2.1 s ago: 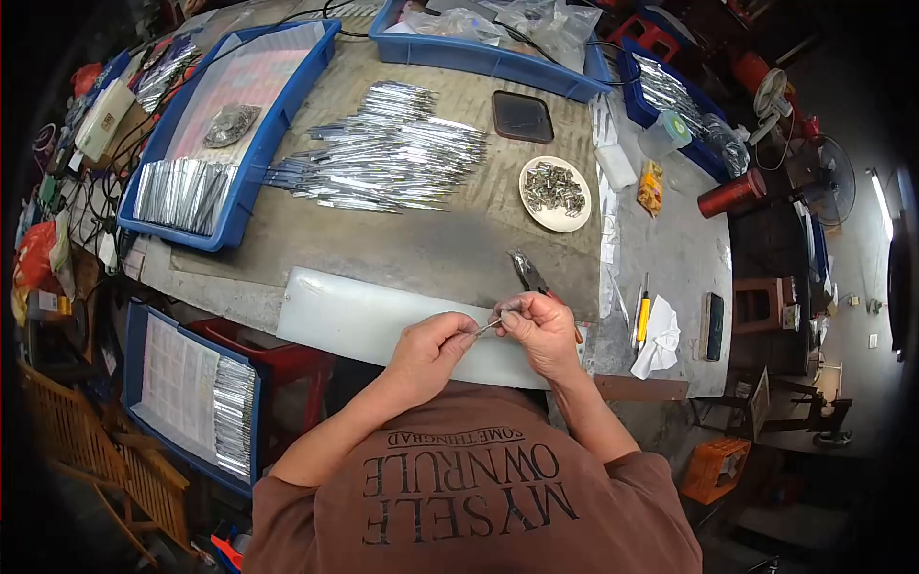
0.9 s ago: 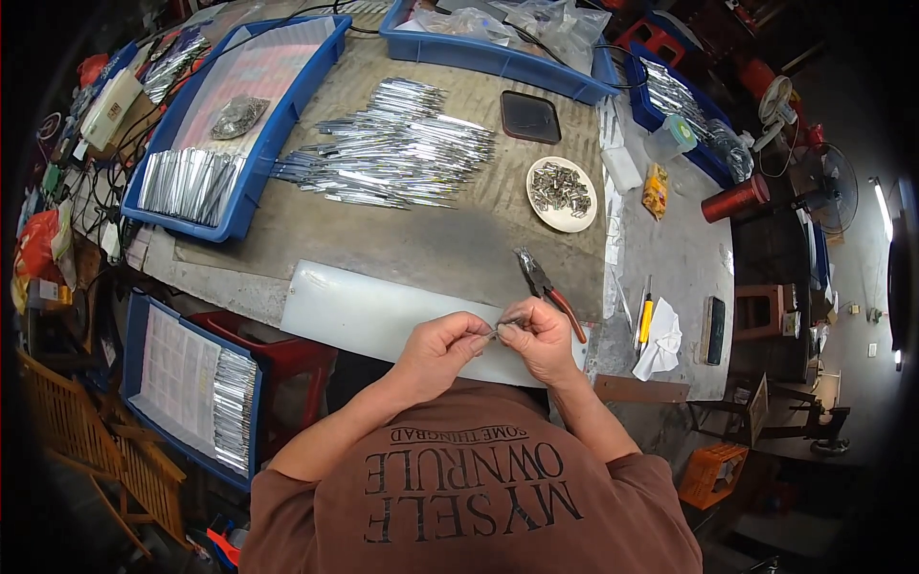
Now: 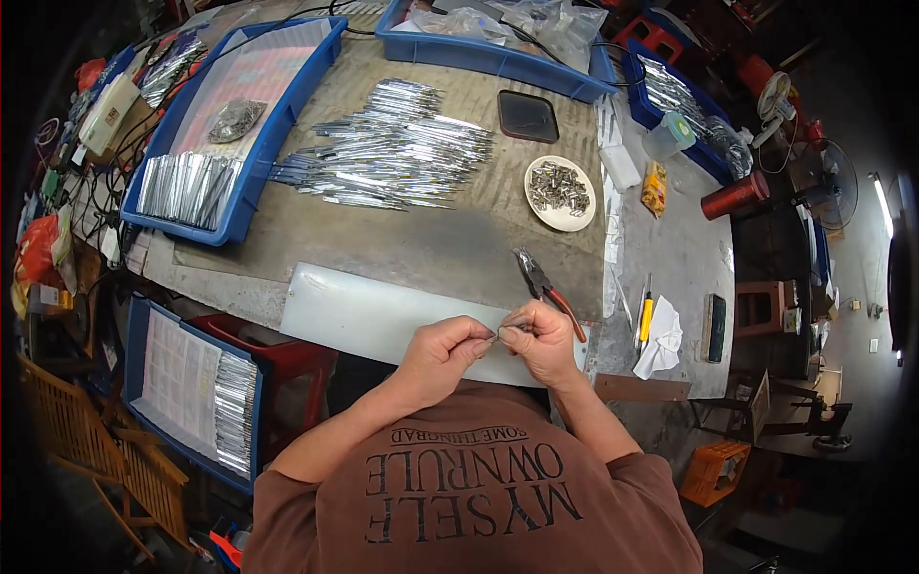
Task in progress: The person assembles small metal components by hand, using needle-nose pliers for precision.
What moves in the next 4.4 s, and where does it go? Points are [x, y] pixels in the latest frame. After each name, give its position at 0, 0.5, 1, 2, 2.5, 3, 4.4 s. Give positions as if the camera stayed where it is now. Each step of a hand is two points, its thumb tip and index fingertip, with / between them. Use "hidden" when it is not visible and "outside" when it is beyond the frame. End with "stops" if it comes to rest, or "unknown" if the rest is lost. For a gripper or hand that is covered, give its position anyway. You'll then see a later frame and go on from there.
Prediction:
red-handled pliers: [541, 287] [541, 287] [541, 287] [540, 304] [539, 311] [523, 321] [516, 327]
slim silver metal handle: [490, 339] [488, 334] [495, 328] [471, 320] [474, 310] [479, 308] hidden
left hand: [489, 342]/[490, 338] [485, 334]/[481, 331] [485, 336]/[486, 331] [462, 326]/[463, 324] [462, 319]/[464, 316] [470, 316]/[470, 315] unknown
right hand: [500, 337]/[506, 329] [501, 324]/[503, 326] [512, 328]/[512, 327] [567, 340]/[563, 318] [557, 357]/[545, 329] [539, 373]/[529, 345] [534, 374]/[520, 348]

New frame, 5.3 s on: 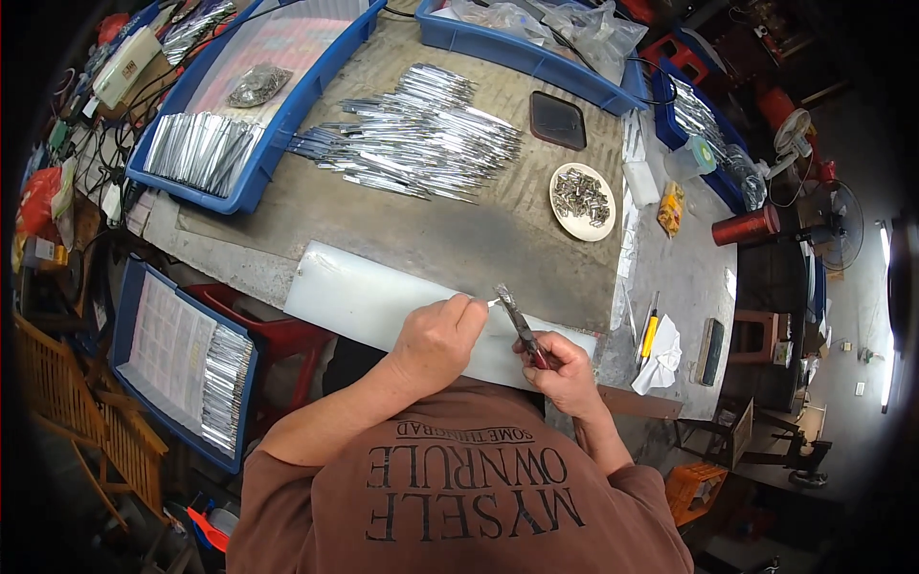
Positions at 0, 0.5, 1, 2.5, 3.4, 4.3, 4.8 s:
slim silver metal handle: [491, 303] [487, 324] [487, 312] [481, 301] [480, 316] [482, 305] [480, 306]
left hand: [476, 319]/[471, 315] [483, 324]/[491, 338] [475, 323]/[476, 321] [474, 311]/[471, 307] [476, 323]/[473, 329] [476, 312]/[468, 312] [473, 308]/[473, 316]

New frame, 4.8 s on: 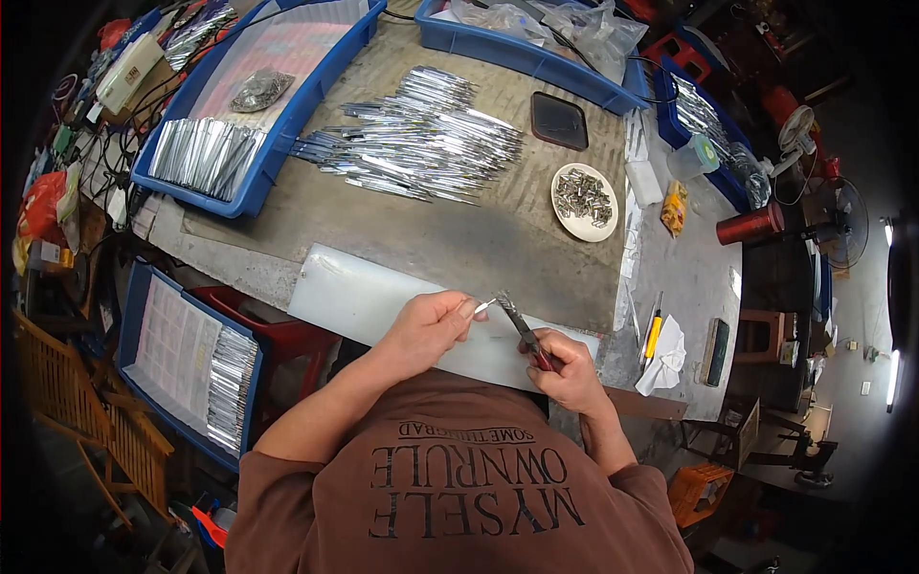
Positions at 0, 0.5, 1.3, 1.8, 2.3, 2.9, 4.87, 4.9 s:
red-handled pliers: [526, 331] [523, 337] [527, 345] [528, 338] [526, 329] [562, 295] stops
slim silver metal handle: [481, 307] [478, 313] [486, 331] [486, 322] [486, 307] [484, 301] [416, 322] [395, 318]
left hand: [475, 309]/[475, 317] [475, 324]/[472, 328] [483, 338]/[483, 356] [489, 331]/[489, 343] [486, 317]/[480, 319] [479, 308]/[479, 311] [397, 337]/[405, 323] [378, 333]/[386, 320]
right hand: [533, 372]/[540, 357] [534, 375]/[544, 361] [543, 382]/[551, 369] [541, 376]/[550, 363] [534, 373]/[542, 358] [561, 335]/[574, 326] [523, 307]/[525, 313] [523, 308]/[527, 313]

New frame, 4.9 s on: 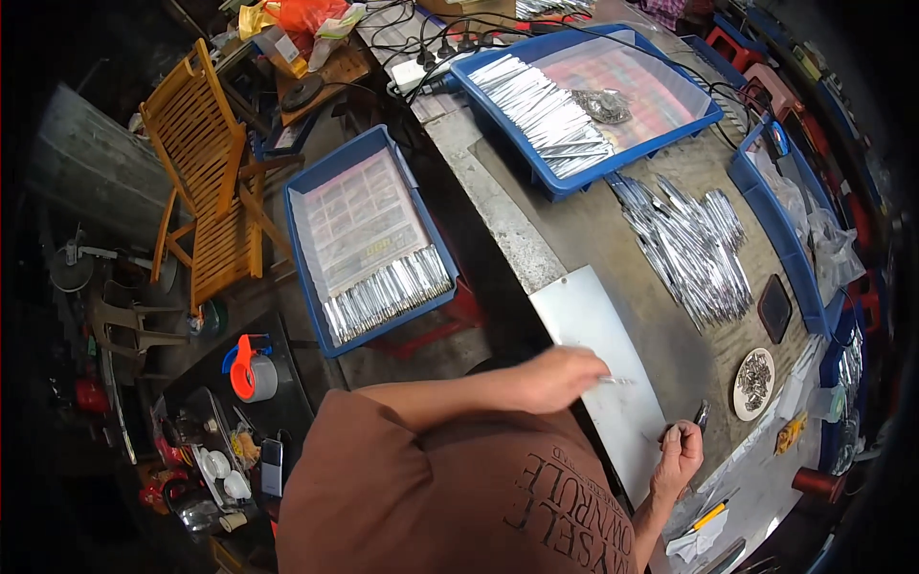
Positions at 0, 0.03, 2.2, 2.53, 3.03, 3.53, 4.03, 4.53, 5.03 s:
slim silver metal handle: hidden hidden hidden [641, 288] [650, 337] [655, 392] [648, 430] [643, 420] [642, 417]
slim silver metal handle: hidden hidden hidden hidden [650, 291] [631, 274] stops
left hand: [589, 380]/[601, 375] [579, 365]/[592, 361] [646, 268]/[656, 268] [626, 276]/[631, 273] [629, 282]/[632, 277] [639, 389]/[637, 385] [641, 431]/[640, 438] [637, 421]/[635, 427] [635, 418]/[633, 424]
right hand: [673, 427]/[669, 432] [672, 427]/[670, 432] [652, 449]/[652, 450] [648, 448]/[649, 448] [647, 445]/[649, 445] [671, 430]/[676, 422] [661, 433]/[660, 429] [742, 411]/[748, 398] [738, 413]/[736, 405]

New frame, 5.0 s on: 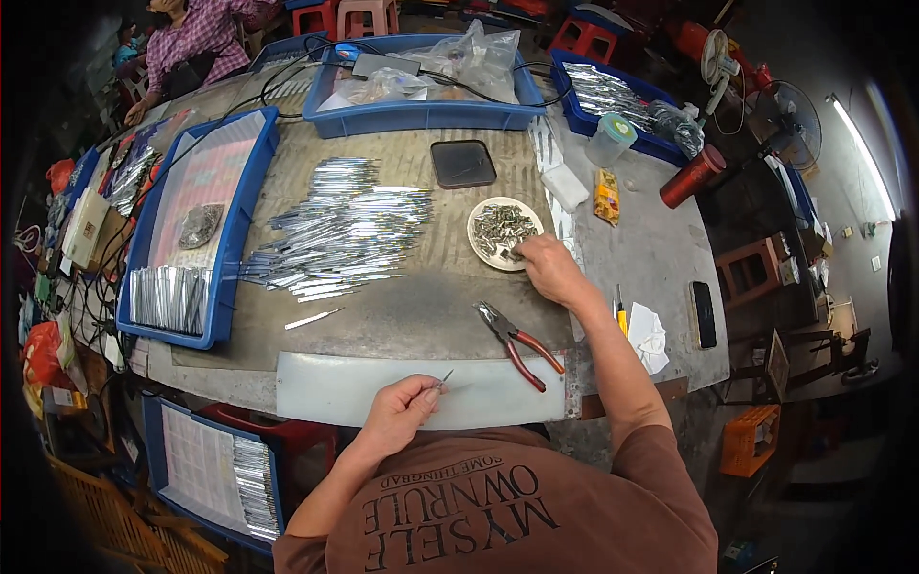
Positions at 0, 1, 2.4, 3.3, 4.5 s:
small metal clip: hidden [523, 266] [471, 374] [468, 385] [467, 381]
left hand: [436, 391]/[446, 391] [440, 395]/[451, 392] [450, 397]/[454, 391] stops
right hand: [532, 258]/[523, 257] [529, 270]/[532, 265] [482, 364]/[482, 356] [472, 383]/[473, 380] [468, 378]/[467, 374]

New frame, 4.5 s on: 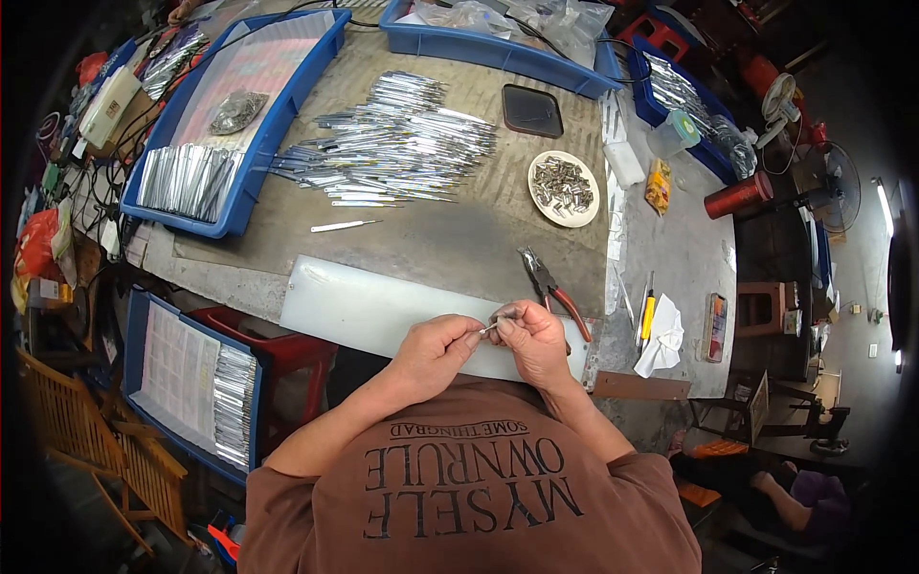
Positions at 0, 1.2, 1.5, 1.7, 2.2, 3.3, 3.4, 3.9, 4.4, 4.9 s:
red-handled pliers: [546, 284] [546, 284] [546, 284] [546, 284] [546, 284] [545, 287] [545, 287] [551, 286] [555, 293] [527, 314]
slim silver metal handle: [485, 330] [491, 329] [493, 325] [492, 330] [493, 333] [482, 323] [480, 323] [479, 326] [478, 316] [486, 303]
small metal clip: [498, 324] [498, 326] [500, 322] [499, 327] [499, 331] [492, 317] [492, 317] [490, 320] [489, 309] [497, 295]
left hand: [476, 337]/[479, 332] [489, 334]/[490, 341] [491, 332]/[492, 335] [493, 336]/[495, 337] [496, 335]/[497, 343] [473, 330]/[471, 332] [473, 331]/[471, 333] [471, 334]/[471, 334] [473, 325]/[473, 328] [479, 315]/[480, 317]
right hand: [501, 322]/[499, 318] [507, 315]/[507, 316] [504, 320]/[504, 314] [504, 328]/[507, 321] [507, 326]/[508, 325] [549, 325]/[564, 296] [553, 325]/[564, 297] [572, 321]/[572, 297] [584, 341]/[560, 314] [559, 374]/[538, 341]

